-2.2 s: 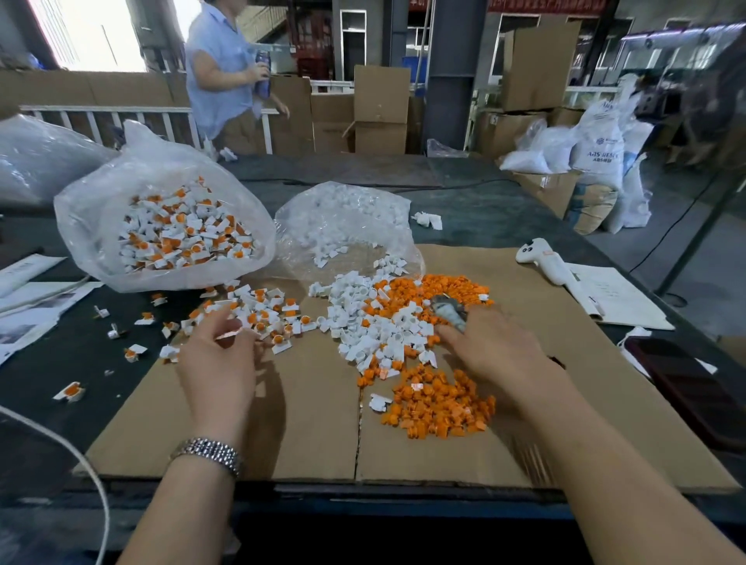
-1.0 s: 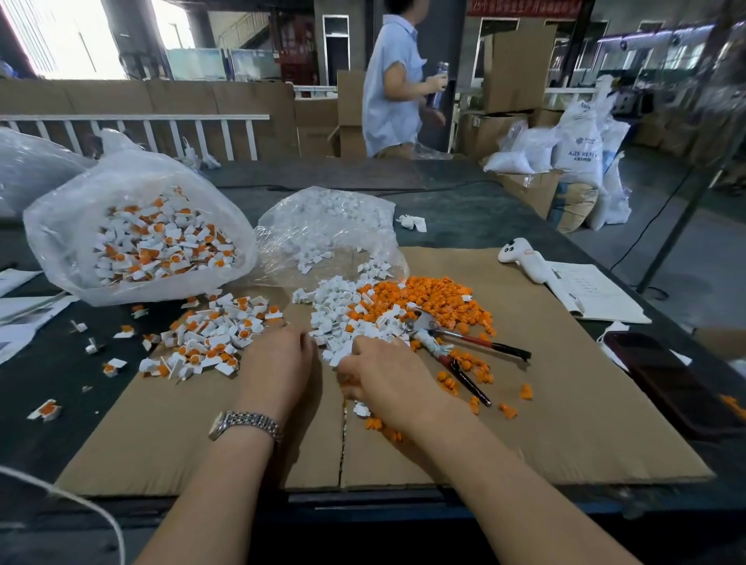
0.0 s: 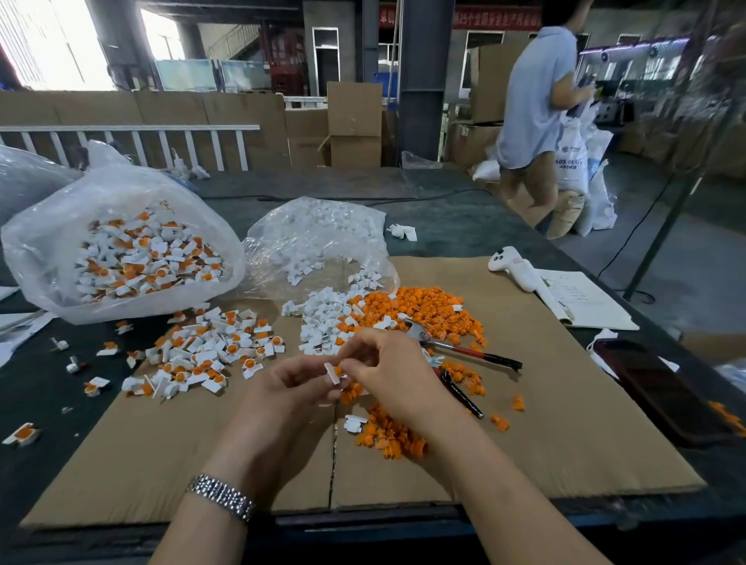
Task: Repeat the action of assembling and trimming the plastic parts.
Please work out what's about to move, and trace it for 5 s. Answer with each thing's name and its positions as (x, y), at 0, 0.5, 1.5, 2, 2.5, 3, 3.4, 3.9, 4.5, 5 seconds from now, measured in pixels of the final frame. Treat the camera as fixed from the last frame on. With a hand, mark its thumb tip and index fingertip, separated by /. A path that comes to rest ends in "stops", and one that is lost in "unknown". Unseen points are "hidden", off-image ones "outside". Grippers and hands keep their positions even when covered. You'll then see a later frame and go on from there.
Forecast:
pliers with red and black handles: (445, 353) (445, 353) (445, 353) (424, 348) (369, 353) (343, 365) (334, 373) (347, 371) (421, 344) (440, 354)
small white plastic part: (331, 373) (325, 364) (319, 361) (316, 361) (316, 341) (309, 340) (305, 343) (302, 343) hidden hidden
small orange plastic insert: (340, 372) (335, 361) (330, 365) (325, 362) (322, 340) (315, 340) (312, 343) hidden hidden hidden
left hand: (336, 384)/(343, 363) (328, 370)/(337, 351) (326, 364)/(322, 363) (324, 369)/(322, 363) (321, 346)/(320, 342) (312, 345)/(307, 343) (305, 346)/(303, 349) (299, 346)/(300, 349) (315, 368)/(322, 358) (316, 359)/(313, 353)
right hand: (344, 360)/(337, 357) (339, 368)/(330, 352) (329, 373)/(321, 355) (419, 362)/(442, 352) (367, 372)/(375, 386) (337, 374)/(344, 395) (324, 375)/(343, 400) (334, 369)/(358, 404) (410, 347)/(445, 333) (408, 343)/(414, 338)

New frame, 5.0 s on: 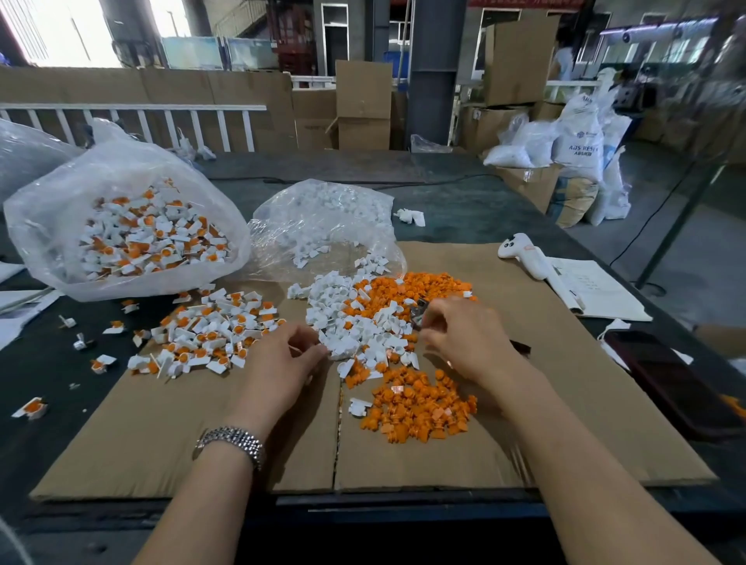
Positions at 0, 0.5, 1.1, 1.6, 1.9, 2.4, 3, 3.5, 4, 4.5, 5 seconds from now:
pliers with red and black handles: (422, 315) (422, 315) (422, 315) (422, 315) (422, 315) (422, 315) (422, 315) (422, 315) (441, 319) (371, 332) (363, 343)
small white plastic part: hidden (327, 344) (333, 349) (337, 348) (325, 338) (327, 339) (327, 343) (332, 347) (329, 346) (327, 313) (321, 321)
small orange plastic insert: hidden hidden hidden (346, 331) (336, 340) (338, 338) (339, 346) (340, 349) (336, 344) (333, 313) (330, 321)
left hand: (321, 343)/(319, 336) (331, 353)/(330, 339) (332, 358)/(333, 346) (330, 349)/(331, 342) (328, 357)/(324, 333) (334, 351)/(331, 328) (335, 349)/(334, 341) (338, 354)/(332, 346) (333, 348)/(324, 340) (327, 318)/(320, 313) (327, 329)/(321, 327)
right hand: (415, 328)/(422, 323) (398, 356)/(398, 351) (387, 332)/(391, 329) (348, 329)/(349, 330) (343, 336)/(343, 340) (344, 345)/(343, 328) (345, 347)/(333, 332) (376, 332)/(368, 315) (441, 328)/(461, 323) (355, 342)/(377, 369) (338, 348)/(364, 375)

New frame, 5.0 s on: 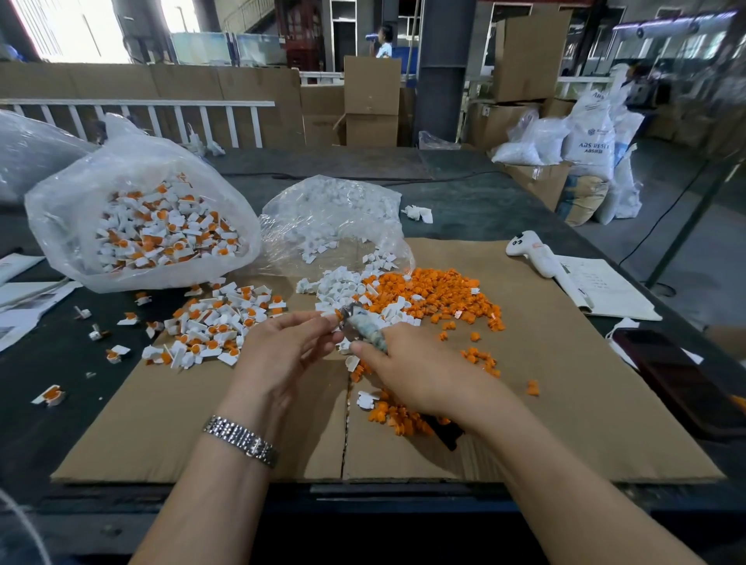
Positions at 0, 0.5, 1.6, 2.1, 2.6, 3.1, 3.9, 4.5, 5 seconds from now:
pliers with red and black handles: (374, 334) (444, 314) (491, 342) (491, 342) (491, 342) (491, 342) (491, 342) (491, 342) (448, 329)
small white plastic part: (331, 315) (262, 316) hidden hidden hidden hidden hidden hidden hidden
small white plastic part: hidden hidden (353, 363) (362, 363) (349, 351) (370, 356) (361, 345) (362, 343) (355, 347)
small orange plastic insert: hidden hidden hidden (395, 341) (368, 359) (373, 351) (373, 346) (373, 349) (365, 351)
left hand: (336, 323)/(330, 320) (264, 324)/(256, 306) (352, 363)/(362, 361) (367, 370)/(368, 344) (376, 370)/(372, 316) (361, 360)/(379, 357) (360, 356)/(366, 342) (371, 353)/(362, 347) (362, 356)/(358, 350)
right hand: (347, 341)/(373, 367) (429, 320)/(462, 312) (425, 355)/(421, 351) (398, 340)/(399, 329) (373, 355)/(366, 349) (378, 344)/(374, 344) (376, 354)/(369, 335) (372, 356)/(367, 339) (419, 329)/(440, 311)

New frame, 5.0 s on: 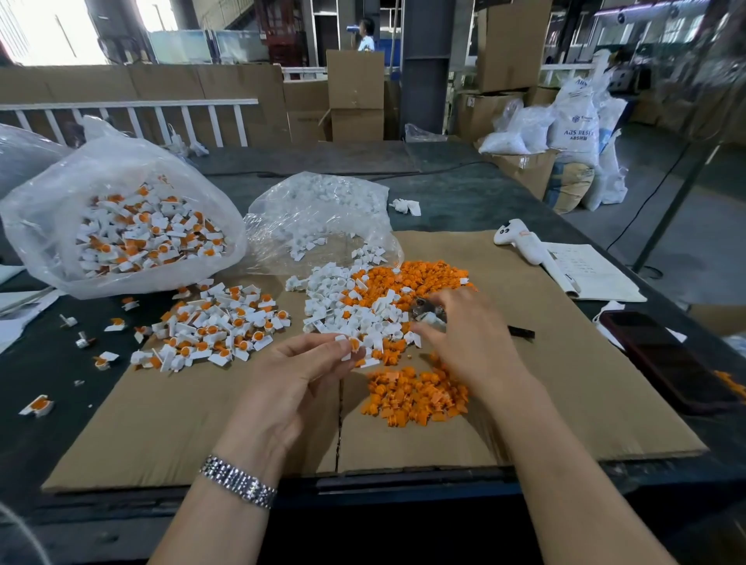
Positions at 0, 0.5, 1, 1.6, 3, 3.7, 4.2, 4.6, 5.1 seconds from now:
pliers with red and black handles: (434, 318) (439, 316) (371, 322) (357, 342) (471, 333) stops
small white plastic part: (344, 341) (334, 330) (326, 308) (327, 325) hidden hidden hidden hidden hidden
small orange plastic insert: (354, 345) (343, 329) (334, 309) (334, 325) hidden hidden hidden hidden hidden
small white plastic part: hidden hidden hidden hidden hidden (342, 349) (350, 334) (344, 332) (340, 332)
small orange plastic insert: hidden hidden hidden hidden hidden (363, 337) (356, 328) (353, 344) (349, 342)
left hand: (351, 350)/(348, 344) (337, 335)/(334, 330) (330, 311)/(327, 312) (333, 332)/(332, 333) (331, 335)/(336, 333) (358, 351)/(358, 350) (349, 338)/(355, 323) (348, 342)/(358, 327) (338, 347)/(347, 335)
right hand: (408, 321)/(429, 302) (441, 331)/(461, 318) (360, 334)/(373, 358) (339, 345)/(375, 369) (395, 342)/(393, 335) (370, 332)/(366, 335) (359, 322)/(360, 329) (364, 336)/(349, 321) (346, 349)/(343, 332)

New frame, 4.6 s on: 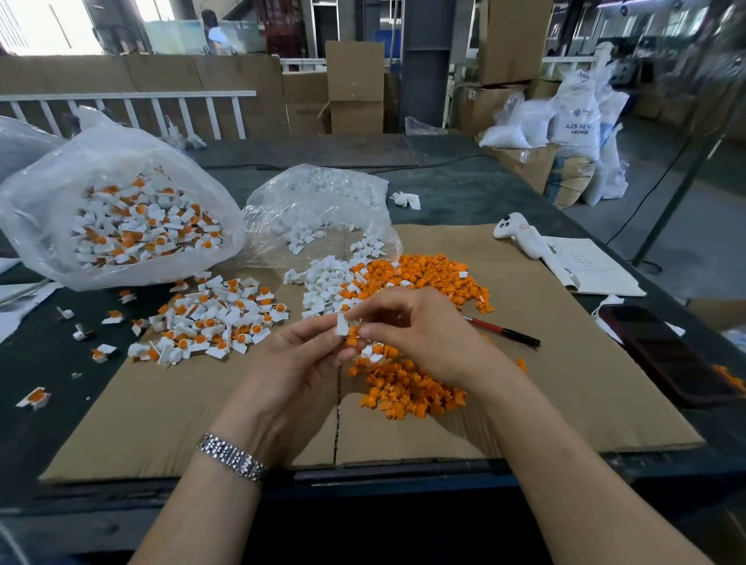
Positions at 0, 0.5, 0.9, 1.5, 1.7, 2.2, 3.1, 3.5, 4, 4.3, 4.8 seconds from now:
pliers with red and black handles: (478, 325) (478, 325) (478, 325) (478, 325) (478, 325) (478, 325) (444, 316) (459, 295) (368, 321) (359, 330) (369, 328)
small white plastic part: (343, 325) (339, 325) (338, 324) (342, 326) (343, 330) (345, 336) (346, 329) (337, 318) (330, 296) (326, 301) (325, 308)
small orange plastic insert: (352, 337) (347, 334) (361, 323) (359, 328) (358, 330) (355, 334) (354, 328) (344, 315) (336, 297) (333, 300) (332, 306)
left hand: (346, 335)/(357, 319) (336, 340)/(346, 327) (339, 337)/(347, 322) (346, 332)/(352, 318) (345, 337)/(350, 323) (345, 342)/(348, 330) (347, 333)/(345, 327) (340, 321)/(340, 321) (331, 297)/(326, 297) (329, 301)/(325, 309) (320, 310)/(319, 312)
right hand: (362, 328)/(347, 313) (345, 341)/(341, 325) (367, 312)/(364, 315) (351, 318)/(358, 325) (352, 323)/(358, 323) (356, 342)/(353, 325) (436, 324)/(462, 312) (455, 310)/(467, 320) (359, 342)/(357, 353) (346, 339)/(355, 360) (346, 330)/(365, 372)

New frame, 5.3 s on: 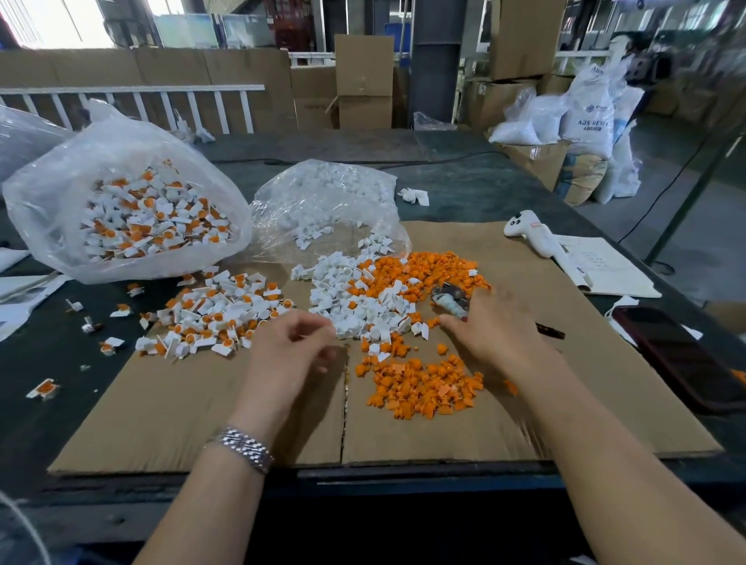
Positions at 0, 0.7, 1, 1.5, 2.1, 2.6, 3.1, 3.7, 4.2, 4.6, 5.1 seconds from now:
pliers with red and black handles: (456, 306) (490, 322) (490, 322) (490, 322) (490, 322) (490, 322) (490, 322) (490, 322) (490, 322) (455, 319) (417, 311)
small white plastic part: hidden hidden hidden (362, 322) (359, 320) (356, 317) (349, 317) (353, 320) (352, 320) (349, 320) (342, 305)
small orange plastic insert: hidden hidden hidden (414, 314) (366, 313) (364, 312) (358, 321) (361, 324) (362, 326) (357, 322) (351, 305)
left hand: (327, 329)/(328, 325) (362, 341)/(356, 345) (376, 344)/(375, 339) (365, 328)/(370, 318) (354, 328)/(363, 308) (355, 323)/(361, 307) (353, 326)/(352, 323) (353, 326)/(353, 323) (356, 332)/(352, 328) (352, 328)/(350, 324) (344, 306)/(341, 301)
right hand: (439, 312)/(476, 308) (393, 355)/(397, 340) (391, 335)/(401, 336) (414, 319)/(407, 310) (376, 307)/(372, 304) (366, 311)/(372, 313) (360, 325)/(364, 319) (363, 334)/(360, 315) (361, 338)/(358, 318) (451, 332)/(475, 326) (404, 326)/(412, 348)

